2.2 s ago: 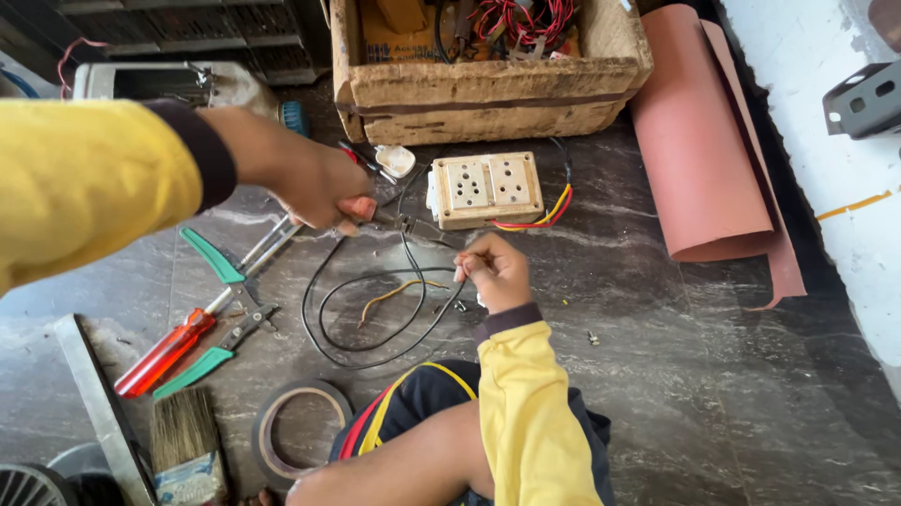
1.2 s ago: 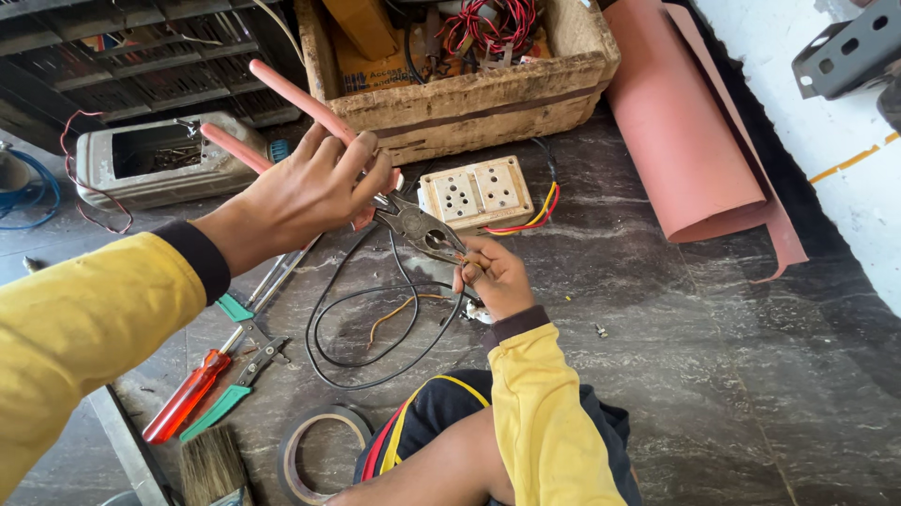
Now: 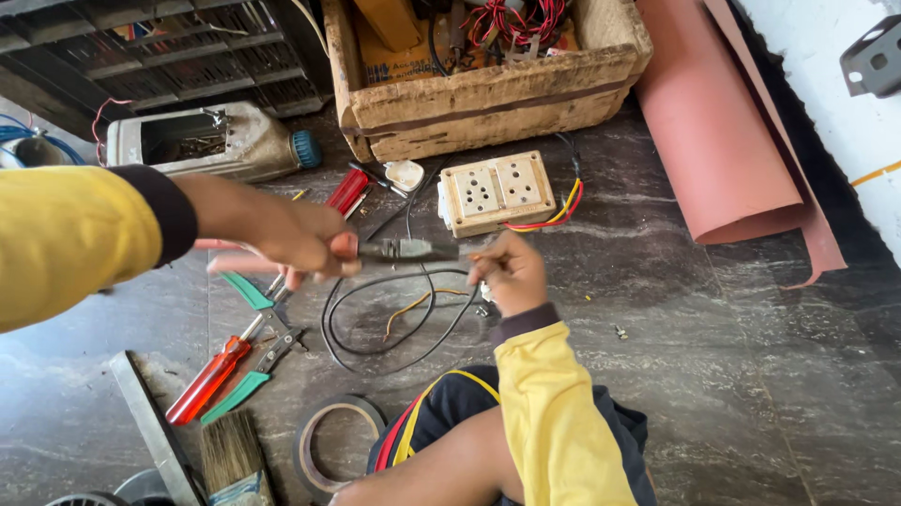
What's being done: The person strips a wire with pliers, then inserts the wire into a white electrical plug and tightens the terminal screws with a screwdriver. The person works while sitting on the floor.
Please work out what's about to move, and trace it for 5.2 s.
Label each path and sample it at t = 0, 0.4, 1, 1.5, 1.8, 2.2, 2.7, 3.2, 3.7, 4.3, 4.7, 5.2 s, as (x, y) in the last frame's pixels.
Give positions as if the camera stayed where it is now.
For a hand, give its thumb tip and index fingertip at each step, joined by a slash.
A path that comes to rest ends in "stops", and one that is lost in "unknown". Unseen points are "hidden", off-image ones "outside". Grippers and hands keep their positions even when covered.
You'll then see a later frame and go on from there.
pink-handled pliers: (345, 252) (339, 180) (375, 197) (383, 204) (380, 227) (339, 279) (351, 225) (372, 221) (380, 220) (366, 271) (372, 231) (390, 231)
yellow plug wire: (479, 259) (493, 255) (490, 255) (496, 256) (498, 271) (492, 266) (484, 260) (491, 260) (493, 258) (482, 268) (501, 263) (503, 268)
left hand: (336, 275)/(322, 272) (342, 195)/(352, 135) (378, 204)/(393, 154) (387, 206)/(393, 159) (378, 226)/(370, 205) (344, 304)/(324, 305) (353, 235)/(357, 195) (368, 230)/(383, 178) (374, 223)/(376, 185) (374, 294)/(346, 287) (367, 243)/(374, 200) (390, 234)/(395, 189)
right hand: (479, 261)/(484, 260) (488, 258)/(493, 250) (489, 257)/(497, 248) (494, 260)/(501, 250) (488, 270)/(492, 261) (460, 271)/(465, 261) (477, 263)/(485, 251) (484, 263)/(492, 254) (488, 263)/(496, 252) (476, 276)/(485, 266) (491, 266)/(499, 245) (494, 271)/(496, 242)

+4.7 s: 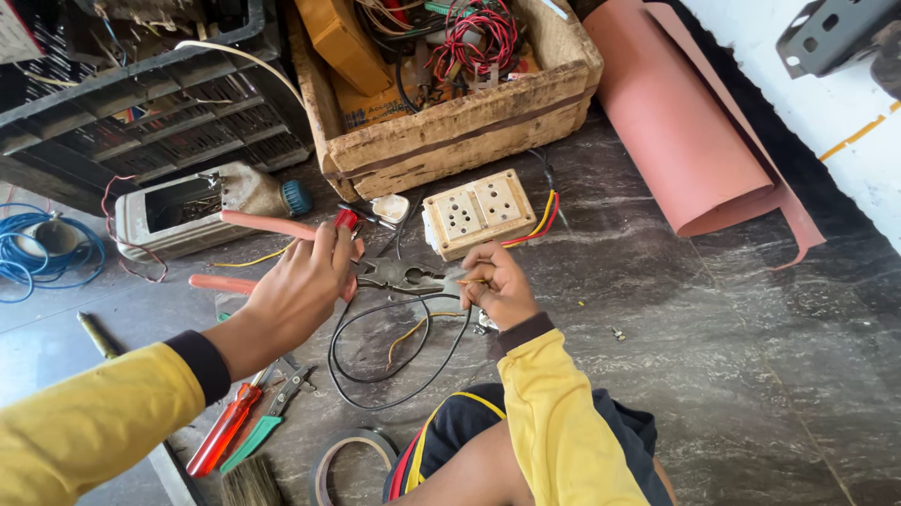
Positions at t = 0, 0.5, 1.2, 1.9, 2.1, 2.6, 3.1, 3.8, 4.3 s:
pink-handled pliers: (345, 267) (359, 265) (335, 360) (351, 315) (350, 315) (342, 301) (360, 275) (372, 258) (374, 257)
left hand: (342, 279)/(343, 239) (360, 267)/(358, 226) (353, 374)/(324, 384) (347, 332)/(371, 285) (360, 338)/(374, 305) (352, 316)/(359, 273) (354, 298)/(382, 250) (374, 278)/(399, 241) (366, 260)/(396, 236)
right hand: (466, 285)/(470, 265) (469, 289)/(466, 262) (450, 329)/(430, 317) (470, 297)/(462, 269) (474, 292)/(466, 265) (469, 290)/(463, 260) (477, 293)/(470, 255) (477, 292)/(472, 257) (476, 296)/(465, 261)

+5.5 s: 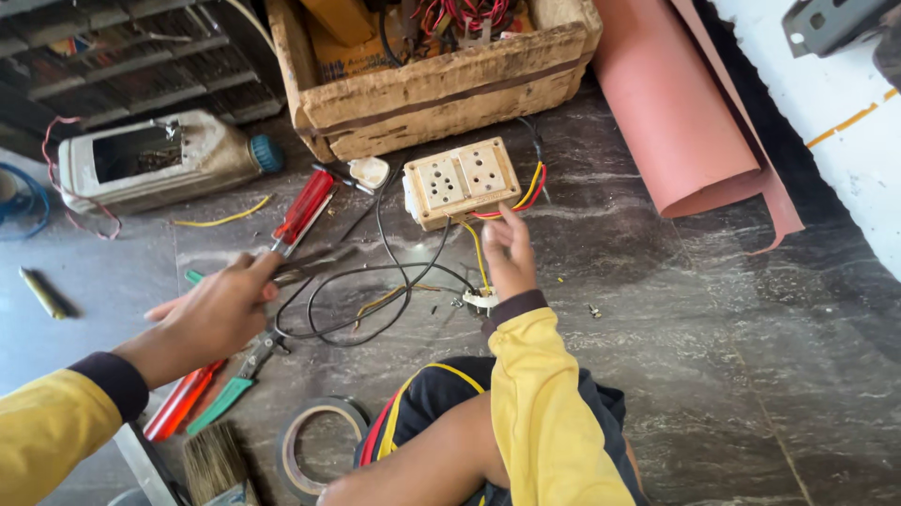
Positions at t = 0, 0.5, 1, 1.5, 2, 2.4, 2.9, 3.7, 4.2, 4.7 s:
pink-handled pliers: (253, 284) (188, 355) (208, 346) stops
white plug body with terminals: (480, 298) (437, 301) (417, 272) (404, 239) (389, 237) (385, 232) (370, 236) (381, 226) (392, 223) (385, 235)
looped black cable: (359, 323) (323, 326) (273, 324) (249, 363) (238, 380) (237, 384) (236, 385) (213, 388) (213, 383) (238, 377)
yellow plug wire: (477, 253) (465, 245) (413, 227) (417, 238) (420, 250) (429, 250) (415, 256) (418, 296) (422, 298) (425, 266)
left hand: (253, 313)/(276, 268) (200, 353)/(168, 342) (348, 279)/(350, 218) (395, 288)/(394, 261) (390, 293)/(382, 265) (404, 287)/(401, 263) (393, 311)/(380, 256) (431, 258)/(432, 274) (432, 263)/(433, 264) (410, 269)/(405, 256)
right hand: (484, 233)/(500, 207) (448, 295)/(474, 275) (436, 269)/(457, 249) (455, 245)/(465, 216) (452, 243)/(460, 214) (459, 242)/(452, 205) (436, 237)/(433, 214) (444, 235)/(443, 203) (445, 238)/(443, 204) (436, 241)/(433, 215)

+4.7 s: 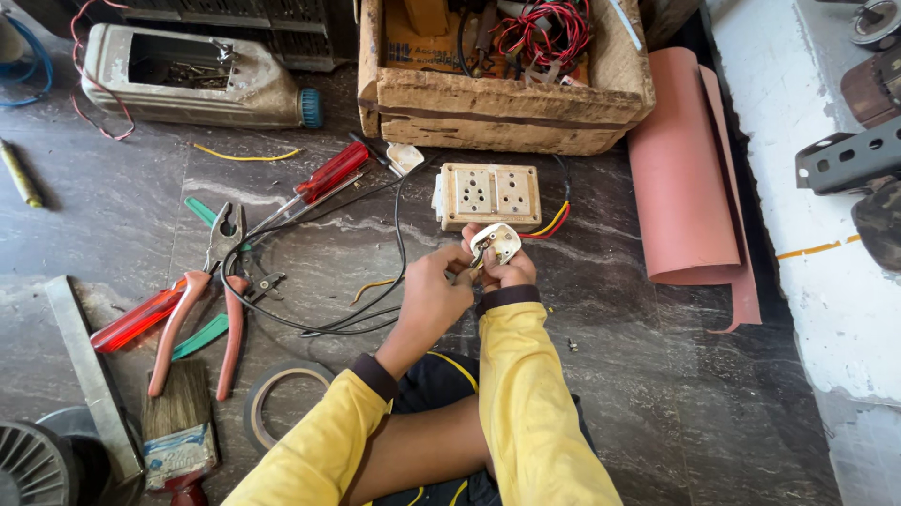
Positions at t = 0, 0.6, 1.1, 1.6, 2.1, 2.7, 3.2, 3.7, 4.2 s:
white plug body with terminals: (496, 243) (497, 244) (480, 232) (483, 234) (480, 246) (498, 235) (498, 230) (516, 224) (528, 220)
white plug cover: (404, 157) (404, 157) (404, 157) (404, 157) (404, 157) (404, 148) (391, 181) (376, 199) (416, 175)
looped black cable: (321, 329) (312, 327) (305, 321) (304, 318) (303, 312) (363, 307) (370, 327) (382, 339) (392, 345)
yellow plug wire: (474, 270) (476, 268) (465, 254) (464, 258) (458, 263) (449, 290) (448, 299) (464, 294) (481, 289)
thin black tester tool: (377, 155) (377, 155) (377, 155) (377, 155) (377, 155) (377, 155) (368, 155) (362, 174) (433, 220)
left hand: (472, 271)/(469, 258) (471, 274)/(471, 263) (459, 259)/(462, 253) (452, 257)/(456, 253) (453, 260)/(441, 251) (394, 190)/(409, 159) (384, 211)/(389, 194) (364, 223)/(381, 206) (424, 179)/(420, 169)
right hand: (485, 250)/(486, 225) (485, 253)/(488, 223) (468, 249)/(475, 226) (471, 249)/(480, 227) (470, 253)/(478, 235) (481, 249)/(495, 228) (476, 249)/(500, 221) (496, 242)/(518, 215) (512, 245)/(529, 215)

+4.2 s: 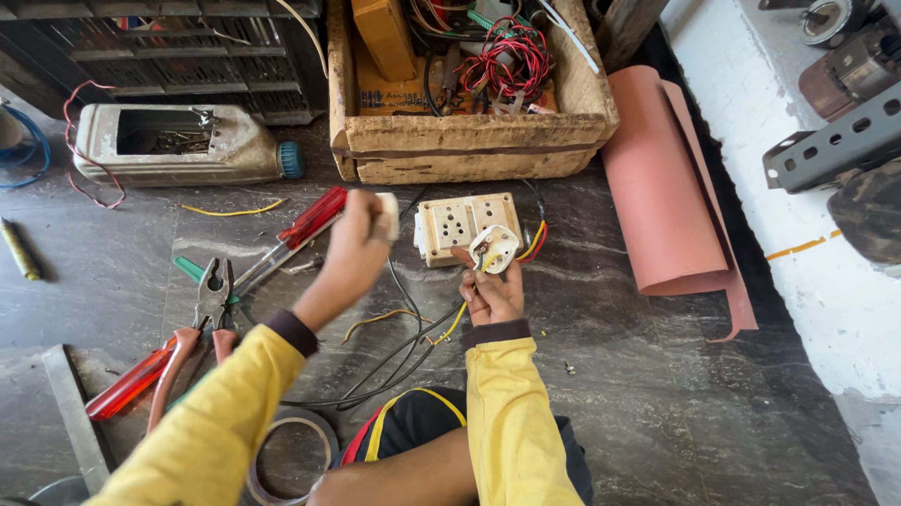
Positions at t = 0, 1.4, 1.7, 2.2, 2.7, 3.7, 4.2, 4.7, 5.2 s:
white plug body with terminals: (494, 249) (489, 252) (480, 251) (486, 254) (476, 269) (490, 263) (503, 272) (497, 272) (494, 275)
white plug cover: (386, 215) (480, 267) (465, 258) (470, 248) (481, 236) (485, 254) (500, 269) stops
looped black cable: (369, 387) (295, 319) (283, 321) (278, 315) (272, 316) (253, 321) (278, 319) (302, 303) (304, 310)
yellow plug wire: (455, 322) hidden hidden (420, 323) (419, 311) (392, 323) (390, 309) (387, 293) (380, 306)
left hand: (384, 220)/(379, 210) (491, 284)/(485, 259) (474, 288)/(454, 232) (480, 270)/(464, 224) (494, 257)/(475, 223) (492, 275)/(494, 235) (499, 273)/(505, 251) (496, 272)/(503, 251) (491, 284)/(500, 259)
right hand: (481, 275)/(496, 243) (474, 292)/(495, 248) (463, 298)/(481, 245) (461, 281)/(478, 248) (450, 284)/(472, 253) (485, 275)/(493, 260) (491, 288)/(513, 251) (483, 287)/(504, 253) (481, 289)/(502, 254)

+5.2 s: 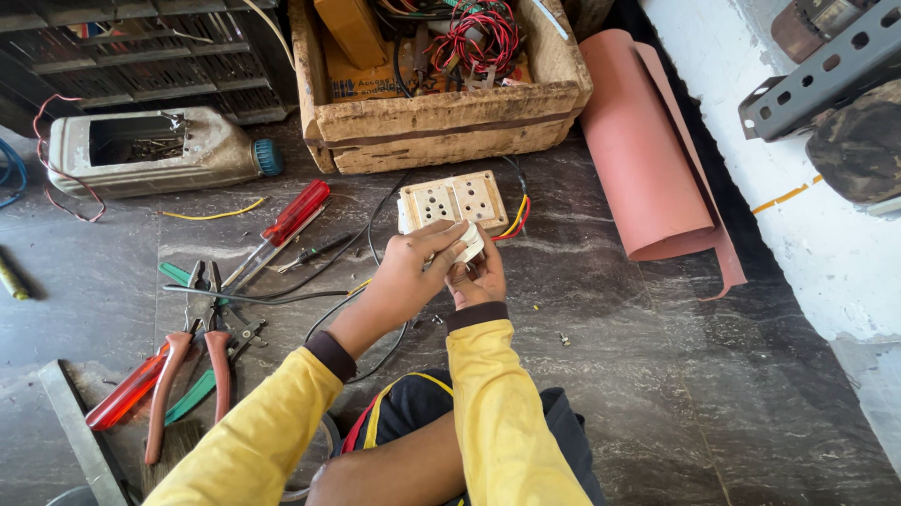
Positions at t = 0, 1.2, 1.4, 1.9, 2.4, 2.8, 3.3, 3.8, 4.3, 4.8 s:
white plug body with terminals: (472, 247) (456, 270) (448, 266) (461, 271) (461, 274) (452, 277) (453, 282) (448, 277) (445, 271) (438, 270)
white plug cover: (466, 240) (454, 264) (447, 258) (468, 263) (466, 268) (457, 269) (458, 274) (453, 270) (451, 263) (446, 268)
looped black cable: (282, 298) (286, 325) (290, 332) (303, 353) (301, 367) (295, 369) (305, 378) (296, 377) (294, 367) (291, 372)
yellow plug wire: (359, 288) (357, 309) (357, 312) (437, 287) (439, 295) (428, 292) hidden hidden hidden hidden
left hand: (461, 251)/(468, 227) (440, 288)/(435, 255) (424, 283)/(418, 254) (426, 304)/(421, 302) (423, 299)/(419, 306) (417, 297)/(414, 280) (422, 302)/(425, 288) (421, 299)/(416, 271) (413, 295)/(414, 261) (405, 295)/(409, 268)
right hand: (458, 263)/(478, 227) (464, 260)/(459, 257) (464, 256)/(455, 250) (480, 257)/(461, 251) (480, 260)/(465, 255) (469, 265)/(453, 257) (472, 268)/(460, 259) (464, 266)/(458, 254) (462, 261)/(463, 236) (458, 262)/(456, 242)

